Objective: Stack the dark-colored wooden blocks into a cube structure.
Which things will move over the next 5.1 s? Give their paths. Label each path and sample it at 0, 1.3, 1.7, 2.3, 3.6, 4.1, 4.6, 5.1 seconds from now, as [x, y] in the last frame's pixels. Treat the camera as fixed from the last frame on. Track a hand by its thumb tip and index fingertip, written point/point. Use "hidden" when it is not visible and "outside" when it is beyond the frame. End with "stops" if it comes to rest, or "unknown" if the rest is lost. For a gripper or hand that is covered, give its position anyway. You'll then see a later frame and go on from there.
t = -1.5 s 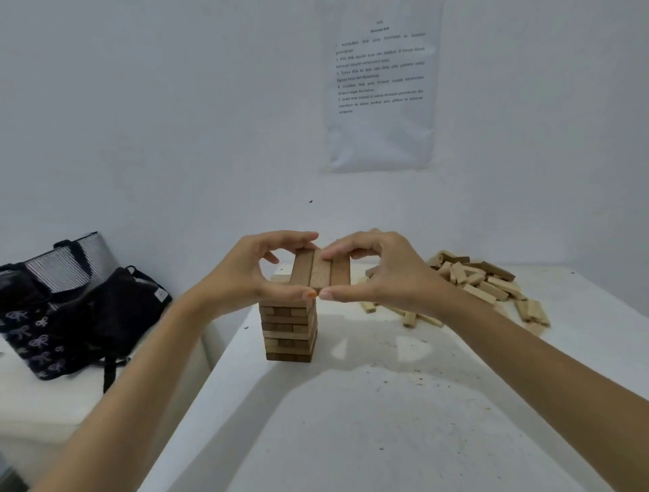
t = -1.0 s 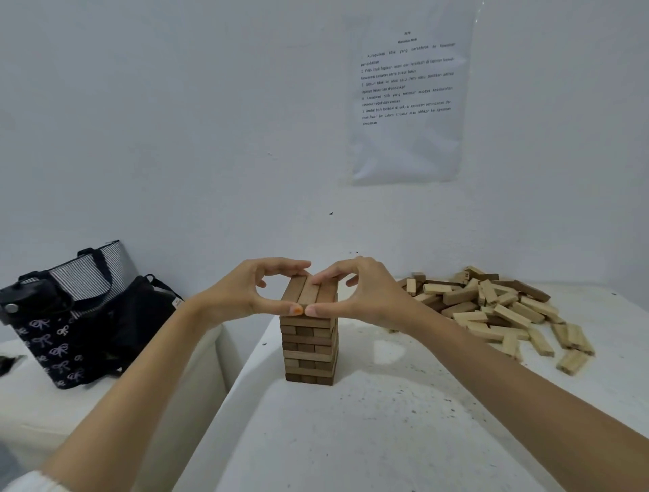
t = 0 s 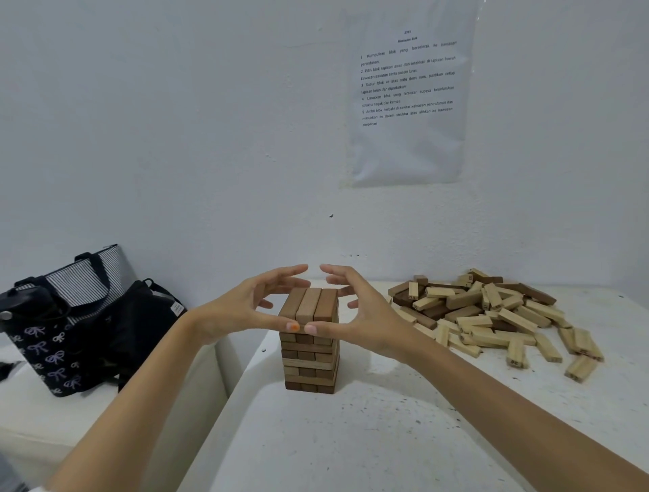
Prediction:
dark brown wooden block: hidden hidden hidden hidden [505, 325] [506, 313] [545, 283] [512, 269]
left hand: [300, 327]/[310, 270] [302, 330]/[306, 271] [299, 280]/[300, 249] [465, 275]/[474, 265] [481, 309]/[470, 305] [467, 269]/[460, 261] [453, 264]/[454, 248] [459, 269]/[460, 253]
right hand: [305, 328]/[320, 265] [304, 331]/[325, 264] [331, 303]/[340, 253] [505, 285]/[493, 278] [506, 335]/[499, 314] [520, 313]/[509, 289] [527, 259]/[513, 259] [484, 275]/[488, 269]

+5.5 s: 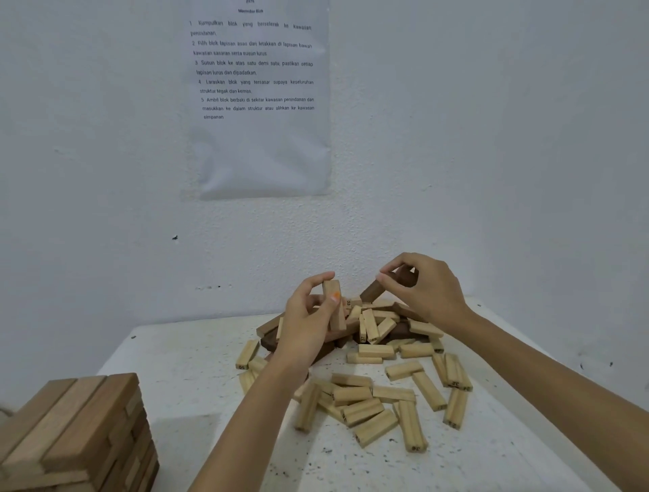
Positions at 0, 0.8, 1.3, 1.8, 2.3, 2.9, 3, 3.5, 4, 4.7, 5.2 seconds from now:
light brown wooden block: [335, 306] [333, 456] outside outside outside outside outside outside outside outside outside
medium brown wooden block: [377, 287] [380, 443] outside outside outside outside outside outside outside outside outside
dark brown wooden block: [407, 276] [416, 395] [376, 453] [375, 463] outside outside outside outside outside [345, 485] [344, 483]
left hand: [335, 292]/[336, 271] [341, 435]/[351, 404] outside/[316, 472] outside/[305, 466] outside/[295, 483] outside/[318, 475] outside/[321, 480] outside/[322, 472] outside/[314, 458] outside/[312, 462] outside/[315, 460]
right hand: [378, 275]/[382, 276] [364, 397]/[373, 402] [324, 456]/[337, 467] [335, 444]/[339, 473] [388, 472]/[364, 471] outside/[339, 477] outside/[336, 481] outside/[333, 459] outside/[336, 443] outside/[347, 443] outside/[346, 439]

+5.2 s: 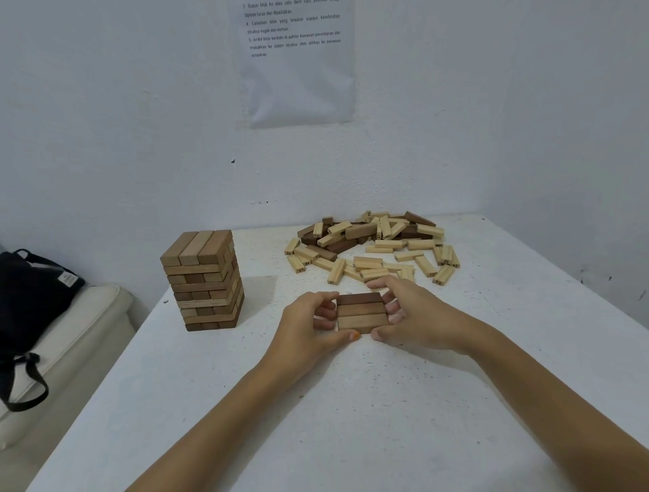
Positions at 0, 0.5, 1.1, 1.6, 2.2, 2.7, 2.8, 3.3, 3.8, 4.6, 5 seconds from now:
light brown wooden block: [362, 324] [363, 323] [364, 319] [354, 275] [212, 220] [189, 244] stops
medium brown wooden block: [361, 309] [361, 309] [361, 305] [350, 258] [216, 208] [195, 232] stops
dark brown wooden block: [359, 298] [359, 298] [357, 293] [347, 246] [218, 199] [201, 224] stops
left hand: [359, 330]/[341, 285] [350, 330]/[352, 311] [353, 330]/[348, 305] [338, 288]/[332, 260] [191, 231]/[195, 194] [175, 252]/[177, 213] [173, 252]/[175, 214] [145, 234]/[155, 203] [125, 218]/[182, 221] [146, 222]/[191, 226] [117, 217]/[157, 220]
right hand: [367, 330]/[361, 279] [373, 331]/[363, 305] [381, 327]/[363, 302] [377, 286]/[360, 257] [234, 226]/[232, 203] [206, 248]/[208, 214] [205, 249]/[208, 214] [202, 236]/[225, 201] [216, 214]/[242, 214] [211, 215]/[237, 212] [226, 207]/[248, 202]

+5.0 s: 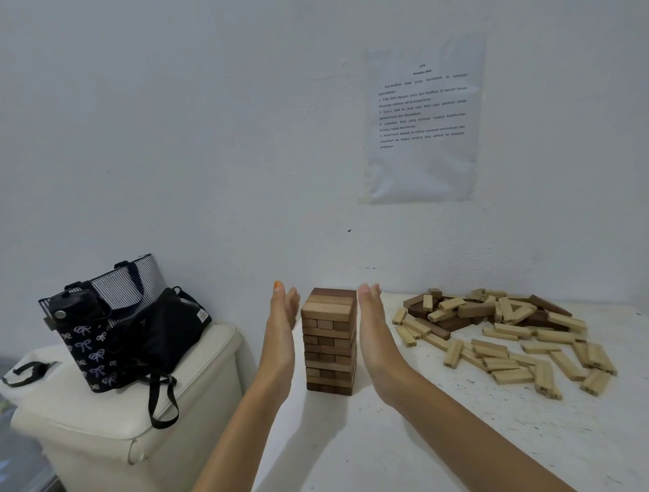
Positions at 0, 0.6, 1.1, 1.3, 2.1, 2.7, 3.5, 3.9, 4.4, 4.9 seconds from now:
tan wooden block: hidden hidden [445, 328] [445, 328] [438, 331] [438, 320] [426, 286] [428, 288] [476, 302] [495, 362]
dark reddish-brown wooden block: hidden hidden hidden hidden hidden hidden [462, 301] [457, 290] [503, 299] [515, 363]
brown wooden block: hidden hidden [487, 306] [481, 305] [496, 297] [507, 291] [473, 288] [478, 283] [531, 279] [541, 335]
left hand: [282, 283]/[301, 284] [426, 276]/[431, 253] [453, 296]/[464, 290] [454, 309]/[460, 304] [453, 335]/[449, 325] [452, 302]/[455, 301] [421, 270]/[424, 264] [426, 272]/[426, 267] [479, 282]/[478, 280] [491, 335]/[490, 334]
right hand: [366, 282]/[378, 276] [481, 293]/[457, 278] [507, 299]/[489, 295] [488, 301]/[475, 297] [472, 322]/[463, 316] [510, 289]/[492, 280] [456, 300]/[457, 294] [460, 294]/[463, 287] [495, 277]/[489, 273] [499, 328]/[492, 334]

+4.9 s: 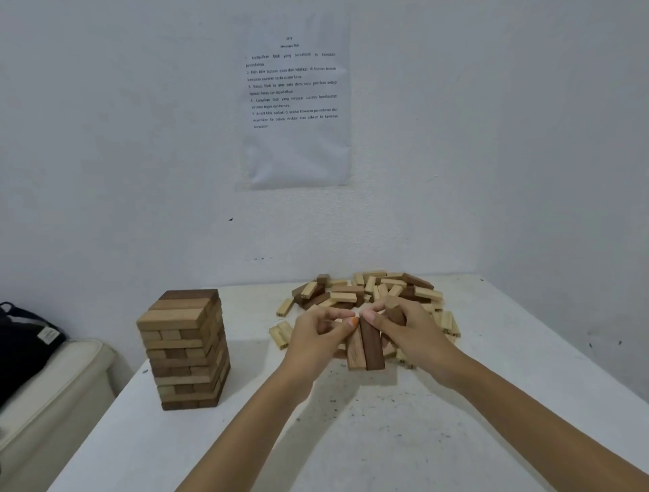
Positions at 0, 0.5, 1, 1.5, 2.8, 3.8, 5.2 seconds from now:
tan wooden block: [355, 346] [330, 401] [327, 410] [326, 412] [317, 398] [318, 390] [156, 294]
dark reddish-brown wooden block: [372, 344] [355, 392] [354, 409] [354, 409] [335, 399] [336, 390] [178, 291]
brown wooden block: [396, 313] [376, 351] [370, 356] [393, 394] [356, 395] [358, 386] [211, 290]
left hand: [355, 319]/[356, 317] [331, 371]/[336, 367] [327, 379]/[332, 375] [341, 446]/[344, 378] [333, 427]/[333, 361] [333, 422]/[329, 347] [168, 318]/[184, 257]
right hand: [362, 311]/[357, 317] [345, 352]/[345, 362] [344, 359]/[356, 376] [382, 378]/[376, 381] [343, 428]/[335, 368] [343, 425]/[333, 368] [171, 313]/[181, 268]

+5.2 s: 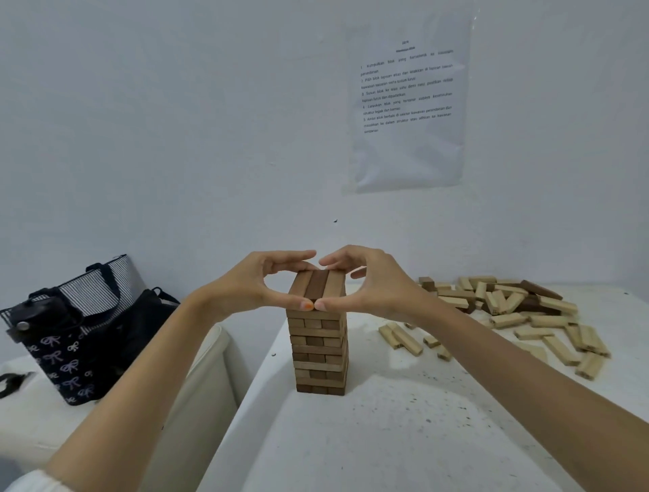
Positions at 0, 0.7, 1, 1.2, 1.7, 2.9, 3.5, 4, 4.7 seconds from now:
dark brown wooden block: [450, 316] [450, 316] [450, 316] [450, 316] [450, 316] [450, 316] [450, 316] [451, 311] [453, 293]
pinkish-brown wooden block: [458, 294] [458, 294] [458, 294] [458, 294] [458, 294] [458, 294] [458, 294] [456, 292] [531, 266]
left hand: [314, 308]/[317, 254] [310, 318]/[316, 261] [308, 316]/[314, 262] [308, 314]/[315, 263] [308, 313]/[316, 265] [456, 234]/[471, 227] [447, 302]/[448, 296] [461, 317]/[456, 303] [445, 277]/[457, 274]
right hand: [316, 304]/[319, 264] [316, 312]/[324, 261] [315, 311]/[324, 263] [315, 309]/[323, 262] [314, 309]/[326, 258] [521, 262]/[501, 255] [500, 299]/[489, 300] [463, 293]/[453, 287] [538, 251]/[531, 243]

